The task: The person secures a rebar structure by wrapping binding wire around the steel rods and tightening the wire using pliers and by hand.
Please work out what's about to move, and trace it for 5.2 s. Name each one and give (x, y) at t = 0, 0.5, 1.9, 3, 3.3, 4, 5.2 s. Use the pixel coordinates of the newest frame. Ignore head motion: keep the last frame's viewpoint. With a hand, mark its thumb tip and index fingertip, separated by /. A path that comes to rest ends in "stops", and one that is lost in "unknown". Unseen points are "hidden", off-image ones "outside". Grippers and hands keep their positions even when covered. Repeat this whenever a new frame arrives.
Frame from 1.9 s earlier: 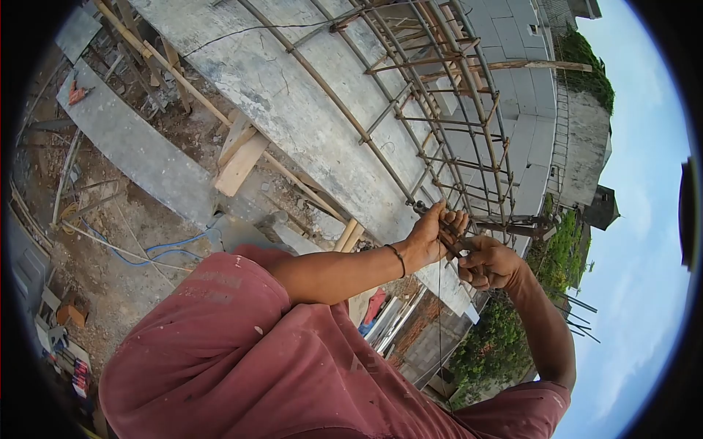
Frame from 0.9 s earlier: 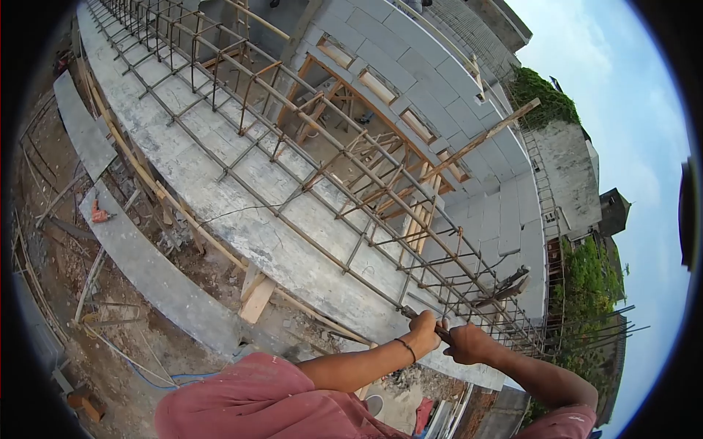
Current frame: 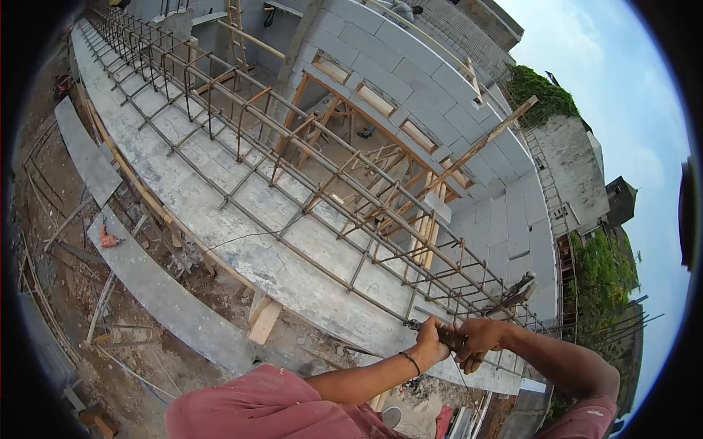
metal pliers: (438, 333) (440, 326) (440, 343) (440, 358) (442, 358) (450, 369) (485, 373)
thin binding wire: (457, 368) hidden hidden (444, 410) (448, 411) (375, 341) (465, 392)
left hand: (441, 318)/(441, 324) (432, 312)/(440, 314) (429, 318)/(432, 335) (442, 338)/(441, 343) (447, 335)/(447, 341) (383, 337)/(392, 348) (465, 377)/(466, 368)
right hand: (463, 349)/(466, 346) (464, 339)/(464, 329) (452, 368)/(448, 371) (437, 378)/(437, 386) (441, 372)/(436, 377) (438, 388)/(444, 380) (488, 383)/(493, 372)

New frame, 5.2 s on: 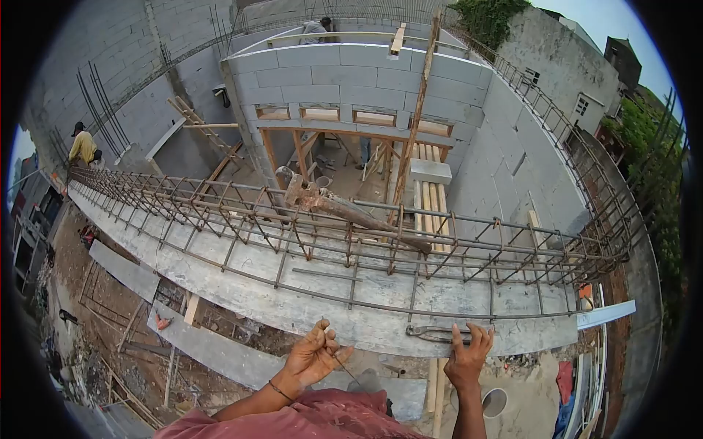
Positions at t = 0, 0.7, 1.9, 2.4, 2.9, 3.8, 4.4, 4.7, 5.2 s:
thin binding wire: (338, 360) (318, 333) (319, 346) (320, 343) (320, 338) (338, 342) (355, 319) (357, 301) (351, 296)
left hand: (319, 336)/(325, 324) (307, 316)/(307, 312) (299, 317)/(313, 318) (302, 323)/(319, 321) (303, 314)/(317, 310) (326, 318)/(333, 314) (335, 313)/(333, 302) (326, 290)/(325, 284) (338, 291)/(333, 292)
right hand: (455, 349)/(449, 330) (331, 338)/(336, 332) (324, 352)/(321, 348) (323, 352)/(316, 354) (323, 349)/(317, 350) (347, 350)/(343, 347) (382, 323)/(379, 322) (399, 303)/(398, 302) (372, 296)/(370, 297)

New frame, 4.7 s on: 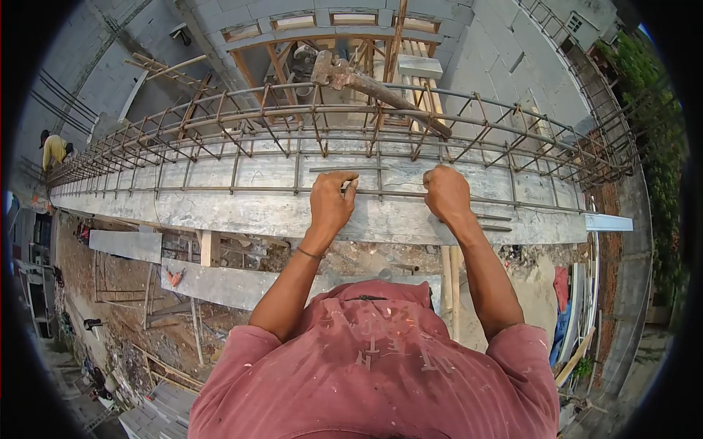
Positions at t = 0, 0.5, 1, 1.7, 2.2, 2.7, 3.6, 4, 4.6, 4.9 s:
left hand: (356, 184)/(353, 177) (365, 184)/(358, 187) (368, 187)/(360, 192) (367, 180)/(369, 177) (364, 186)/(360, 184) (388, 209)/(388, 198) (377, 188)/(368, 177) (389, 194)/(376, 169) (384, 187)/(384, 193) (383, 189)/(384, 192)
right hand: (432, 188)/(431, 188) (402, 185)/(399, 186) (401, 182)/(399, 184) (403, 182)/(403, 187) (390, 184)/(392, 185) (396, 195)/(390, 183) (387, 197)/(389, 183) (396, 198)/(397, 194) (395, 199)/(395, 198) (397, 206)/(395, 200)

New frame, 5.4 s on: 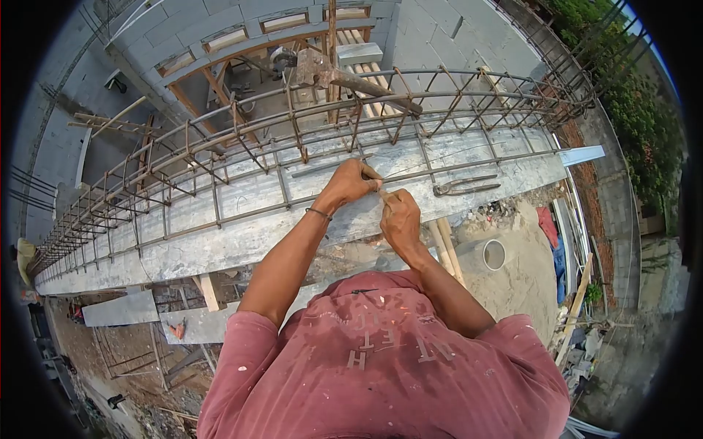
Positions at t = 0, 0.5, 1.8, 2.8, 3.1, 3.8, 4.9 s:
thin binding wire: (382, 193) (383, 193) (375, 187) (373, 184) (369, 181) (374, 195) (379, 178)
left hand: (378, 185)/(378, 181) (379, 185)/(377, 182) (375, 167)/(365, 182) (373, 195)/(375, 181) stops
right hand: (389, 203)/(385, 194) (390, 200)/(388, 193) (366, 200)/(366, 197) (376, 180)/(375, 167) (374, 184)/(369, 175) (376, 204)/(373, 200) (396, 169)/(387, 169)

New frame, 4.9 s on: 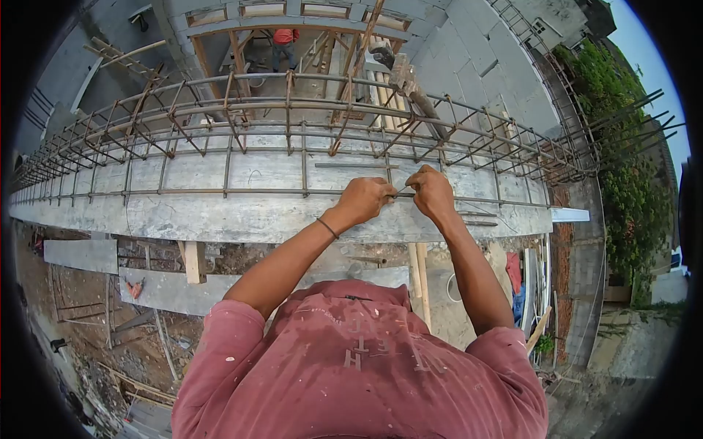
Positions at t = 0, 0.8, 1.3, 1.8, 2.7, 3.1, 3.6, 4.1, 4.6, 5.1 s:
left hand: (390, 204)/(394, 194) (390, 207)/(396, 204) (396, 212)/(400, 209) (395, 194)/(396, 196) (398, 220)/(404, 216) (395, 220)/(401, 215) (388, 210)/(384, 200) (385, 204)/(386, 201) (387, 211)/(373, 203) (390, 215)/(370, 203)
right hand: (418, 187)/(409, 185) (417, 187)/(412, 187) (408, 181)/(405, 180) (405, 190)/(410, 187) (419, 188)/(409, 184) (406, 198)/(400, 192) stops

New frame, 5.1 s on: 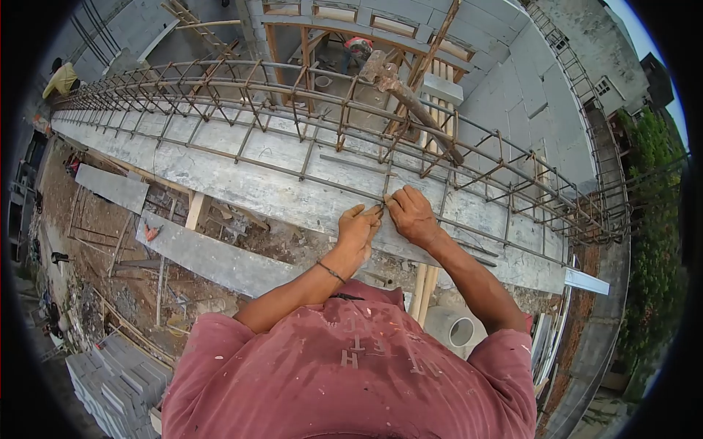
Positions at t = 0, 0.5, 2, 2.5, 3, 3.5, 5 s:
metal pliers: (469, 250) (469, 250) (469, 250) (469, 250) (469, 250) (469, 250) (452, 247)
thin binding wire: (382, 205) (381, 206) (381, 203) (391, 199) (388, 207) (375, 204) (395, 252)
left hand: (374, 219)/(362, 205) (380, 219)/(365, 203) (377, 224)/(364, 205) (380, 213)/(362, 200) (379, 211)/(361, 198) (367, 212)/(361, 200) (392, 229)/(405, 224)
right hand: (393, 208)/(390, 201) (391, 205)/(390, 201) (388, 208)/(388, 200) (405, 196)/(404, 195) (396, 216)/(392, 211) (381, 203)/(380, 199) (469, 275)/(475, 258)

